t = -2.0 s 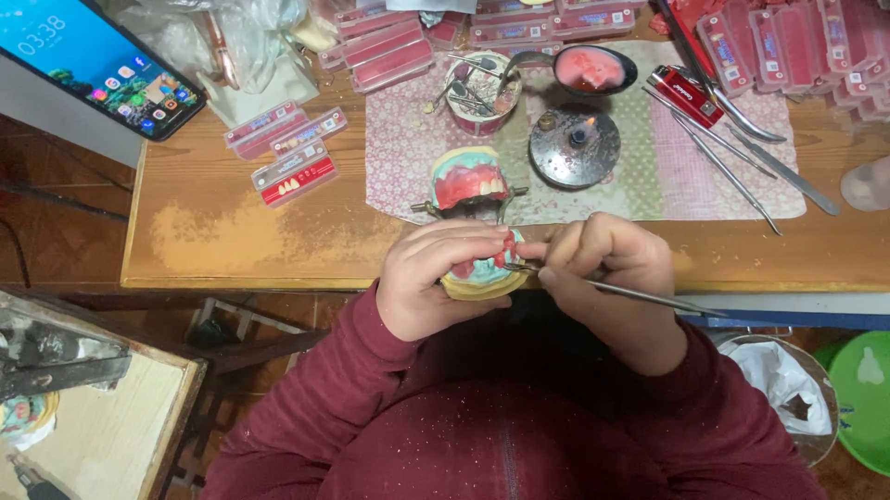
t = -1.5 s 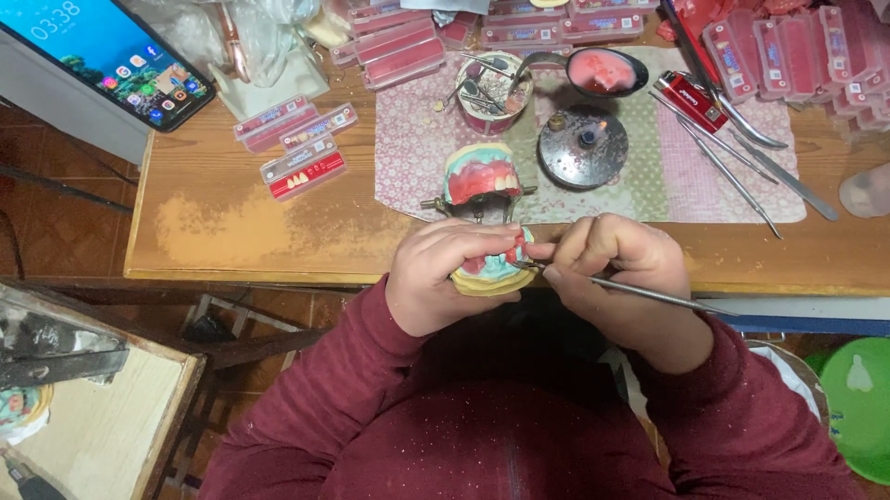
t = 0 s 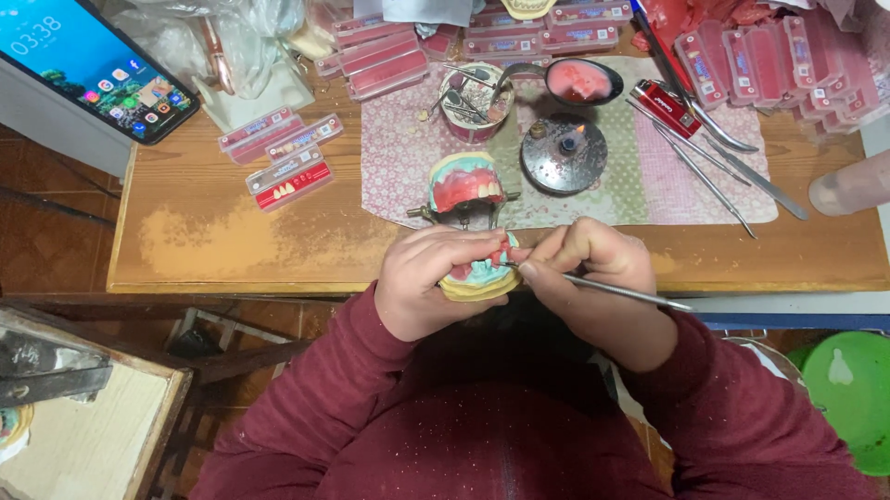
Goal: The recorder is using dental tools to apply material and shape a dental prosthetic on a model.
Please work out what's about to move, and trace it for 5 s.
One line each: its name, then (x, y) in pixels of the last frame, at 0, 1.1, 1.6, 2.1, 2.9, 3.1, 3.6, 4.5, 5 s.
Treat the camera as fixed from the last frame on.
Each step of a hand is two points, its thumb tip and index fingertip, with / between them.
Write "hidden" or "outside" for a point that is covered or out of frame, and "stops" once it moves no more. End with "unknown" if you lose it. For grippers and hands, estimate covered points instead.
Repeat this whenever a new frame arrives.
dental model on hinged metal articulator: (473, 226) (471, 229) (468, 234) (466, 231) (472, 230) (473, 228) (477, 231) (498, 229) (493, 226)
metal wax knife: (595, 285) (662, 251) (645, 111) (675, 111) (651, 177) (651, 185) (668, 181) stops
translucent plastic squeeze bottle with nozzle: (854, 186) (854, 186) (854, 186) (854, 186) (854, 186) (854, 186) (854, 186) outside (621, 307)
small piece of red wax: (506, 254) (589, 207) (582, 80) (594, 91) hidden hidden hidden hidden hidden
left hand: (502, 294)/(497, 245) (504, 306)/(490, 243) (499, 308)/(487, 242) (498, 307)/(487, 237) (492, 307)/(497, 245) (494, 304)/(499, 246) (482, 307)/(468, 242) (505, 310)/(510, 236) (505, 302)/(517, 239)
right hand: (528, 268)/(554, 279) (595, 214)/(654, 218) (597, 63)/(635, 67) (626, 71)/(663, 80) (642, 171)/(652, 162) (631, 179)/(637, 167) (518, 300)/(553, 251) (871, 195)/outside (543, 337)/(577, 281)

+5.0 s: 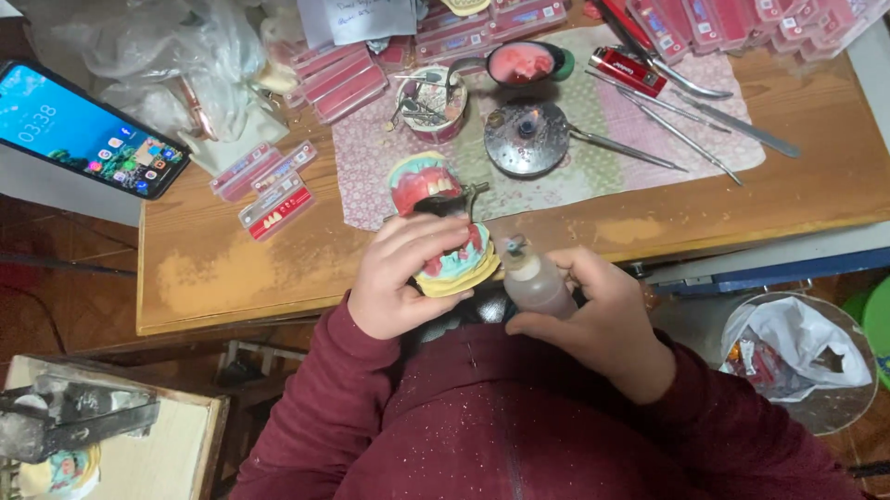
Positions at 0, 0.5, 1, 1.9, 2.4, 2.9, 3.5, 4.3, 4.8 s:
dental model on hinged metal articulator: (442, 224) (441, 223) (441, 221) (431, 227) (443, 228) (443, 228) (457, 237) (461, 256) (456, 259)
translucent plastic squeeze bottle with nozzle: (534, 282) (529, 276) (536, 280) (472, 323) (846, 169) (818, 154) stops
left hand: (467, 295)/(463, 233) (466, 295)/(462, 232) (463, 302)/(442, 218) (444, 306)/(388, 215) (446, 304)/(403, 222) (426, 288)/(387, 222) (417, 202)/(454, 164) (428, 240)/(468, 199) (425, 248)/(464, 200)
right hand: (513, 324)/(540, 265) (507, 313)/(543, 267) (513, 312)/(549, 257) (479, 331)/(517, 299) (784, 185)/(850, 156) unknown

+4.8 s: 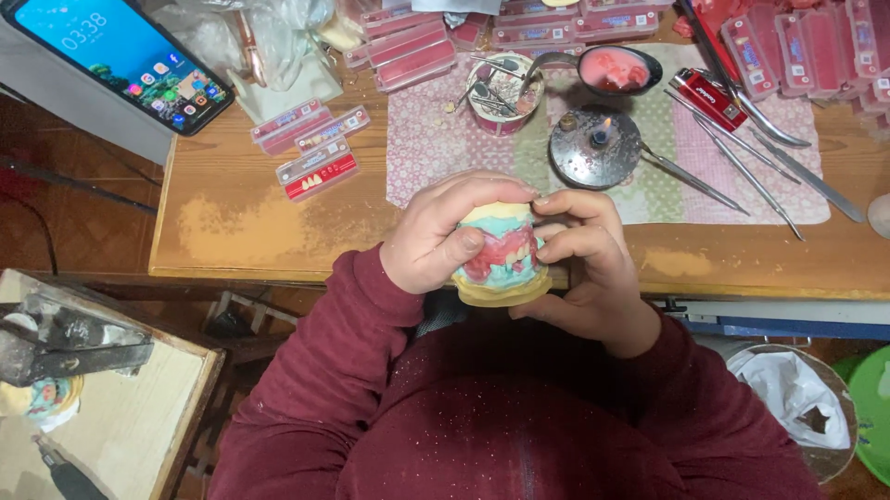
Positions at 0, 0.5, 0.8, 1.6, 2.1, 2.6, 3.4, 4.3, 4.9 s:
dental model on hinged metal articulator: (499, 253) (498, 255) (500, 258) (507, 259) (507, 258) (506, 252) (474, 220) (480, 238) (479, 241)
left hand: (478, 239)/(519, 193) (477, 241)/(522, 194) (479, 246)/(524, 197) (487, 245)/(528, 199) (489, 245)/(526, 201) (487, 242)/(524, 196) (412, 176)/(459, 146) (403, 200)/(450, 163) (415, 216)/(461, 175)
right hand: (514, 315)/(542, 253) (513, 310)/(542, 240) (519, 316)/(537, 242) (526, 318)/(537, 245) (524, 311)/(545, 235) (522, 304)/(541, 265) (503, 272)/(518, 227) (487, 230)/(490, 210) (484, 231)/(484, 212)

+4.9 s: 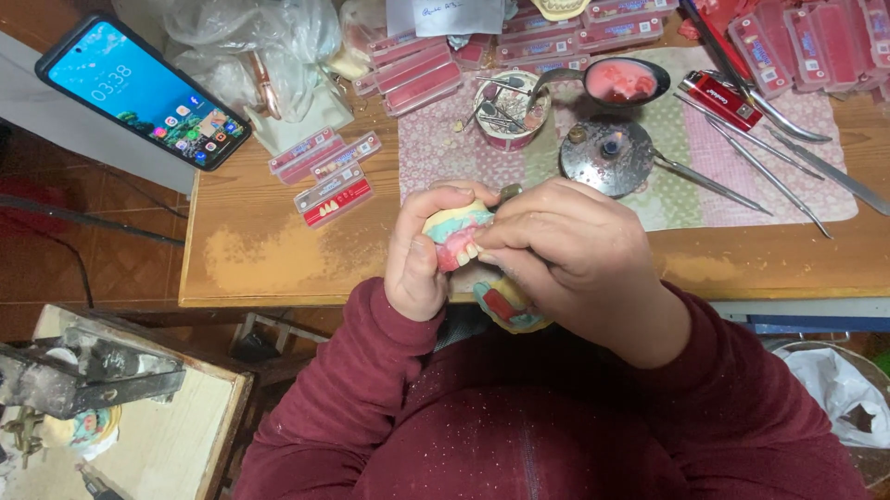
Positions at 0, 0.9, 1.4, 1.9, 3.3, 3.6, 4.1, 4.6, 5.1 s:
dental model on hinged metal articulator: (484, 264) (504, 249) (520, 227) (507, 226) (509, 236) (511, 241) (508, 246) (501, 247) (499, 246)
metal wax knife: (704, 182) (704, 182) (704, 182) (752, 186) (720, 142) (705, 158) (707, 155) (575, 244) (560, 268)
left hand: (419, 242)/(464, 199) (464, 263)/(473, 173) (497, 233)/(473, 148) (485, 231)/(470, 161) (488, 256)/(465, 187) (489, 261)/(464, 192) (488, 261)/(464, 195) (484, 257)/(469, 192) (482, 256)/(467, 192)
right hand: (488, 255)/(486, 238) (511, 212)/(511, 197) (668, 216)/(671, 215) (738, 190)/(739, 189) (765, 129)/(728, 124) (751, 148)/(716, 146) (749, 150)/(717, 148) (586, 235)/(553, 229) (559, 270)/(532, 250)

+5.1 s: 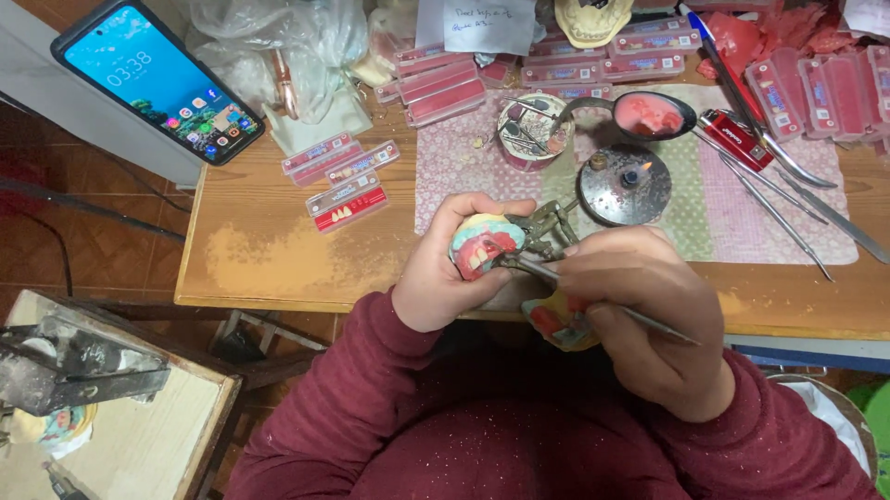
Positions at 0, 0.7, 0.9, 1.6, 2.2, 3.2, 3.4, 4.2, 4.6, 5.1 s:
metal wax knife: (595, 296) (559, 305) (574, 289) (719, 212) (712, 212) (563, 319) (559, 321) (559, 321) (560, 317) (576, 305)
right hand: (601, 300)/(576, 278) (556, 332)/(544, 311) (579, 320)/(564, 306) (732, 198)/(713, 190) (726, 200)/(705, 194) (553, 332)/(540, 294) (546, 330)/(535, 295) (542, 324)/(530, 296) (548, 326)/(530, 299) (555, 310)/(541, 287)

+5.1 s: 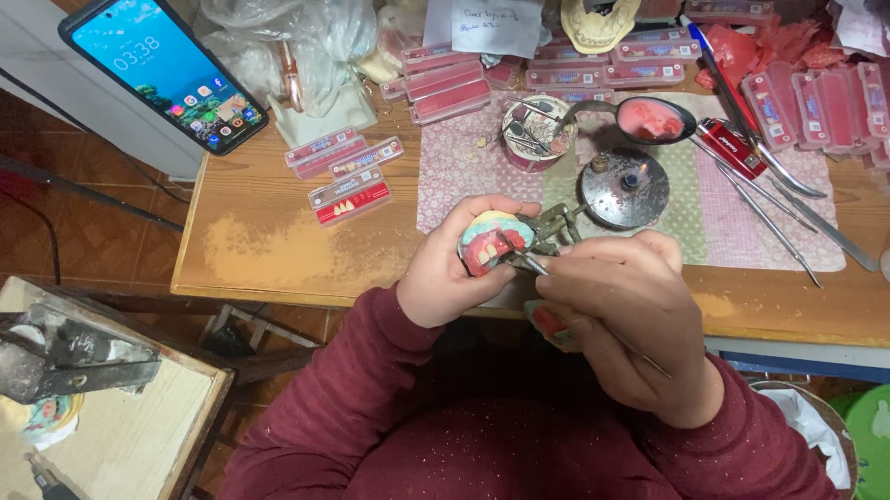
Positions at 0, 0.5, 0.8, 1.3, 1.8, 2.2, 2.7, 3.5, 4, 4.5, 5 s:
dental model on hinged metal articulator: (526, 260) (525, 259) (526, 258) (527, 259) (535, 265) (536, 261) (536, 257) (516, 236) (527, 237) (519, 238) (516, 246)
metal wax knife: (581, 304) (572, 322) (571, 330) (576, 329) (703, 270) (777, 174) (817, 179) (703, 207) stops
left hand: (512, 271)/(514, 208) (509, 272)/(516, 206) (510, 270)/(517, 205) (509, 271)/(516, 206) (507, 271)/(514, 206) (506, 269)/(509, 203) (508, 267)/(510, 200) (486, 230)/(478, 172) (492, 222)/(499, 167) (488, 218)/(490, 168) (482, 225)/(485, 174)
right hand: (561, 309)/(548, 285) (562, 333)/(547, 302) (556, 335)/(539, 302) (562, 333)/(547, 305) (672, 260)/(652, 234) (757, 168)/(741, 160) (786, 173)/(767, 168) (684, 248)/(686, 236) (672, 243)/(674, 236) (720, 199)/(718, 195) (671, 71)/(679, 73)

